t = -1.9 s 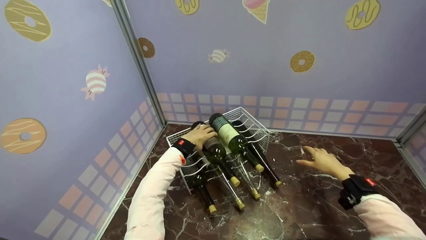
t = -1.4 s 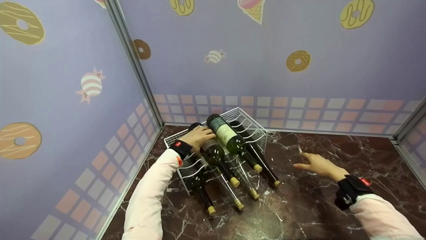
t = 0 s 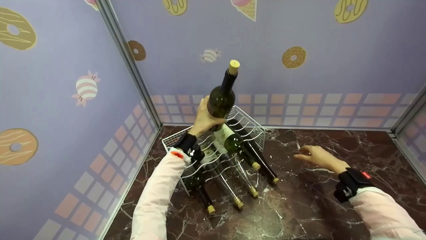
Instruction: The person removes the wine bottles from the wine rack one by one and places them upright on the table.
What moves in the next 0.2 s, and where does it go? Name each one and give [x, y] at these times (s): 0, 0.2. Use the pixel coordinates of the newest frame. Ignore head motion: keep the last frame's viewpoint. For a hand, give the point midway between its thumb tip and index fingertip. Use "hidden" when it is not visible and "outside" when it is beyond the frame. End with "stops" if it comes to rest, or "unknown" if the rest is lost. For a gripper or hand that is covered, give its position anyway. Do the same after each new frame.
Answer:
left hand: [220, 107] [227, 101]

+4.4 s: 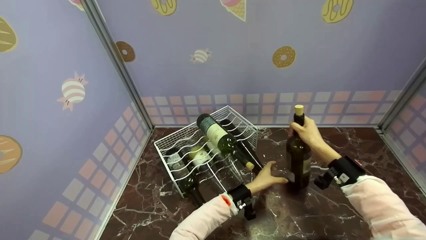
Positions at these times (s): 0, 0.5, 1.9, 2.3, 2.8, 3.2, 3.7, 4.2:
olive green wine bottle with dark label: [298, 153] [312, 135] [327, 130] stops
left hand: [279, 168] [273, 174] [270, 172] [270, 171] [273, 171] [280, 169] [277, 149] [241, 124]
right hand: [289, 122] [309, 107] [329, 101] [331, 101] [335, 81] [292, 103] [280, 137] [280, 157]

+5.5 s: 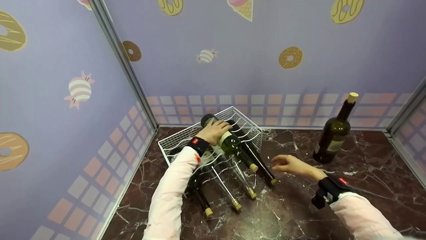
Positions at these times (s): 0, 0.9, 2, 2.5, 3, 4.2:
green wine bottle with cream label: [228, 141] [229, 139] [264, 121] [262, 128] [265, 143] [279, 161]
left hand: [223, 133] [223, 133] [254, 126] [260, 133] [267, 145] [281, 162]
right hand: [270, 163] [271, 165] [277, 159] [280, 155] [281, 148] [271, 122]

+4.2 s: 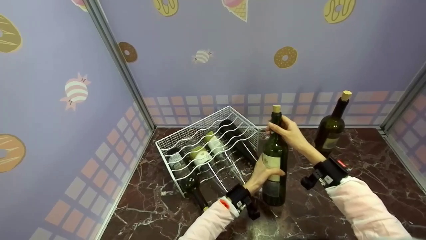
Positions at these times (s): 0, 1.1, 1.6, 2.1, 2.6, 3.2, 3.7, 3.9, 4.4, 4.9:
green wine bottle with cream label: [275, 159] [286, 162] [304, 159] [325, 152] [337, 150] [340, 148] stops
left hand: [277, 160] [287, 166] [280, 162] [275, 166] [273, 166] [272, 166] [271, 166] [269, 165] [267, 162] [255, 152]
right hand: [267, 121] [276, 127] [295, 124] [323, 119] [339, 119] [344, 118] [343, 116] [347, 112] [351, 103] [294, 123]

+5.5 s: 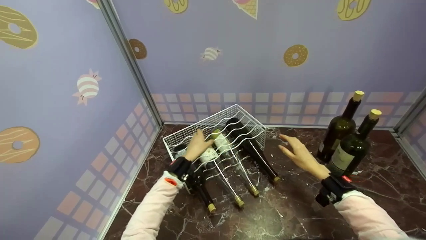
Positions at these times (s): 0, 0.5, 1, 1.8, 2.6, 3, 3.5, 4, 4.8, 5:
slender dark brown wine bottle: [252, 147] [252, 147] [252, 147] [247, 143] [259, 148] [261, 149] [267, 152] [274, 154] [279, 156] [279, 156]
left hand: [206, 135] [174, 143] [170, 155] [170, 155] [170, 155] [170, 155] [170, 155] [170, 155] [168, 153] [170, 142]
right hand: [277, 139] [267, 151] [262, 159] [260, 162] [275, 166] [280, 167] [292, 167] [307, 167] [316, 159] [316, 158]

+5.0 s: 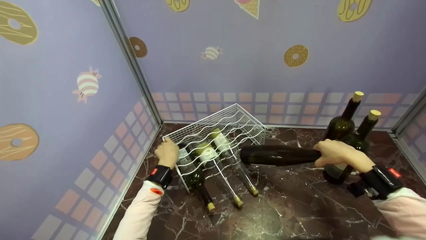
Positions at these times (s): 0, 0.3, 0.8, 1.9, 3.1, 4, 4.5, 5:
slender dark brown wine bottle: [282, 155] [281, 156] [283, 157] [287, 160] [284, 155] [275, 145] [278, 146] [282, 151]
left hand: [170, 141] [213, 135] [257, 154] [267, 161] [260, 161] [263, 158] [272, 160] [278, 165]
right hand: [316, 158] [313, 154] [312, 151] [311, 156] [288, 128] [310, 100] [297, 105] [286, 108]

